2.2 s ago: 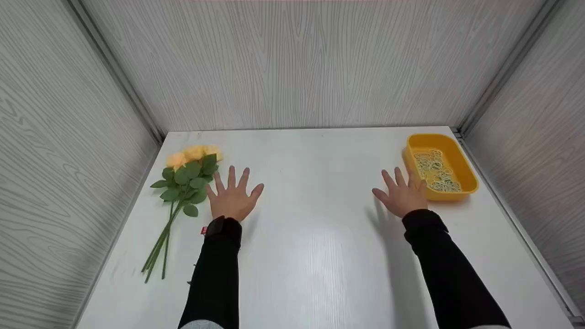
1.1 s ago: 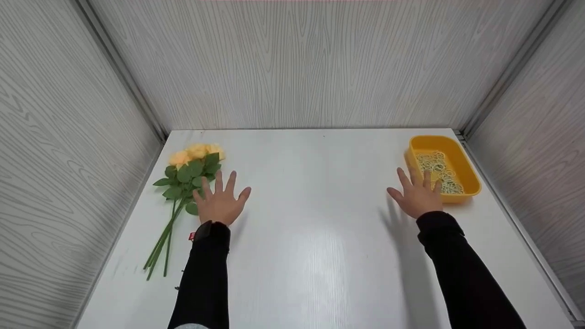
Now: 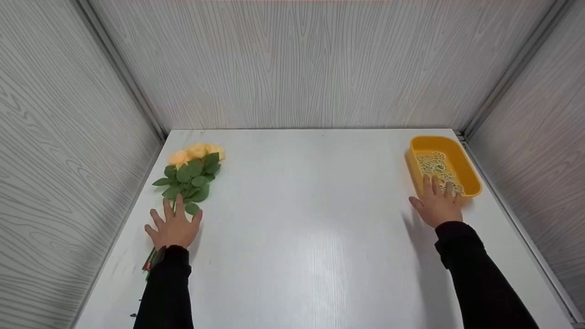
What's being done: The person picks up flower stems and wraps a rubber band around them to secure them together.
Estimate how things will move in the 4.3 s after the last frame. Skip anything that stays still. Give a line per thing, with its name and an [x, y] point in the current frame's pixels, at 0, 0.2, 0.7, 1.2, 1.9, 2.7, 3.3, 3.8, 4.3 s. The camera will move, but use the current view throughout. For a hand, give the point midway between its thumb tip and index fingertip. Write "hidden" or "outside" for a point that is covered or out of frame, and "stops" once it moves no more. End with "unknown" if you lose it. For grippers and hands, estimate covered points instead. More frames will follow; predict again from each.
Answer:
bunch of peach roses: [185, 192] [185, 192] [185, 192] [186, 192] [198, 191] [220, 191] [231, 195] stops
yellow tray of rubber bands: [442, 170] [442, 170] [442, 170] [439, 173] [432, 183] [420, 194] [410, 201] stops
left hand: [186, 199] [183, 204] [179, 217] [176, 220] [191, 222] [221, 222] [235, 227] [235, 223] [222, 211]
right hand: [413, 183] [415, 184] [417, 190] [422, 194] [411, 201] [395, 215] [385, 222] [380, 216] [393, 198]

